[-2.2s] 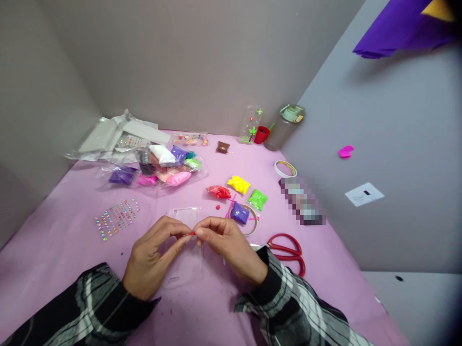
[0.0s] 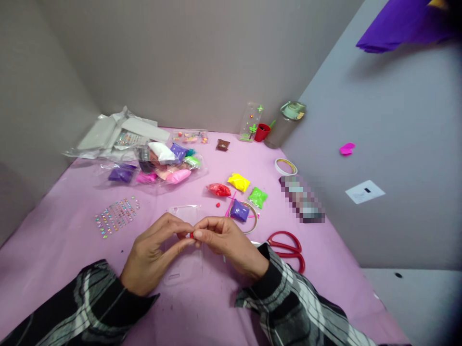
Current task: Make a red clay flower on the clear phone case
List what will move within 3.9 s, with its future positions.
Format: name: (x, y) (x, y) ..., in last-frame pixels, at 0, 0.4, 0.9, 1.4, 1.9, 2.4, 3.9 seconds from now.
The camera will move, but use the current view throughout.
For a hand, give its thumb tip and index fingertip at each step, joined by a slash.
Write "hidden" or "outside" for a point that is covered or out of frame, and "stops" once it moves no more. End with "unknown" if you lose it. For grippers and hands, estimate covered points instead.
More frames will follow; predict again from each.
small red clay piece: (192, 235) (192, 233) (192, 232) (192, 232) (190, 230) hidden (185, 226)
left hand: (192, 236)/(197, 236) (189, 233)/(191, 238) (187, 233)/(193, 236) (188, 233)/(193, 235) (185, 232)/(191, 233) (181, 226)/(181, 242) (183, 226)/(184, 225)
right hand: (192, 232)/(193, 240) (192, 232)/(193, 238) (192, 233)/(192, 238) (192, 230)/(192, 238) (197, 221)/(194, 239) stops

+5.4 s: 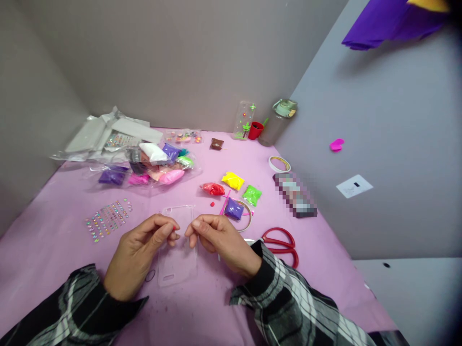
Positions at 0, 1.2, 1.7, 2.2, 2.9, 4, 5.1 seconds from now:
small red clay piece: (175, 228) hidden hidden (180, 226) (186, 202) (187, 207) (184, 208)
left hand: (172, 224)/(174, 230) (174, 225)/(175, 225) (176, 227)/(174, 231) (177, 225)/(177, 224) (186, 203)/(185, 199) (185, 207)/(191, 206) (183, 207)/(187, 209)
right hand: (191, 219)/(184, 237) (191, 220)/(183, 238) (191, 221)/(183, 238) (191, 220)/(181, 236) (198, 208)/(191, 226) (195, 213)/(196, 230) (189, 227)/(187, 236)

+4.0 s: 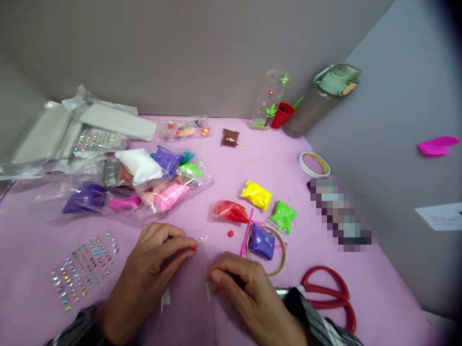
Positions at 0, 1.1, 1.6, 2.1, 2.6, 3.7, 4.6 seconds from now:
left hand: (192, 248)/(200, 245) (189, 250)/(195, 251) (186, 247)/(191, 244) (186, 252)/(187, 248) (179, 248)/(186, 246) (181, 250)/(188, 249) (182, 251)/(189, 247)
right hand: (209, 270)/(211, 294) (201, 290)/(197, 295) (200, 291)/(199, 299) (207, 279)/(195, 271) (211, 270)/(190, 252) (199, 270)/(188, 252) (199, 269)/(187, 247)

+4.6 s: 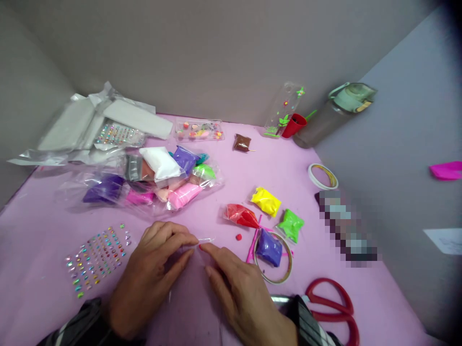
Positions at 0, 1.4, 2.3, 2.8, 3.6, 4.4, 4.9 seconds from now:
small red clay piece: hidden (231, 296) (185, 297) (184, 299) hidden (192, 295) (186, 287)
left hand: (193, 249)/(200, 247) (216, 296)/(228, 285) (188, 300)/(184, 300) (194, 301)/(184, 300) (192, 297)/(181, 314) (193, 299)/(194, 292) (190, 294)/(189, 289)
right hand: (208, 269)/(197, 246) (240, 252)/(210, 254) (243, 286)/(212, 284) (237, 292)/(208, 294) (233, 298)/(206, 304) stops

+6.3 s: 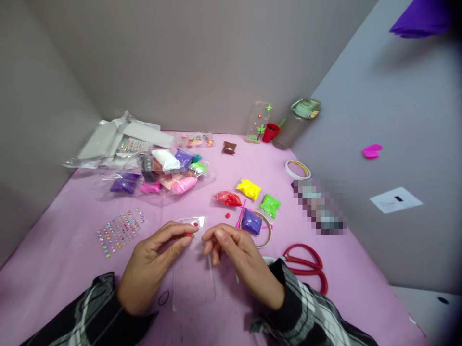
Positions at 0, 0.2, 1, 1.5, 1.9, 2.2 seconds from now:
left hand: (190, 238)/(196, 234) (190, 237)/(192, 233) (190, 237)/(191, 237) (188, 235)/(191, 242) (189, 234)/(190, 241) (190, 239)/(189, 237)

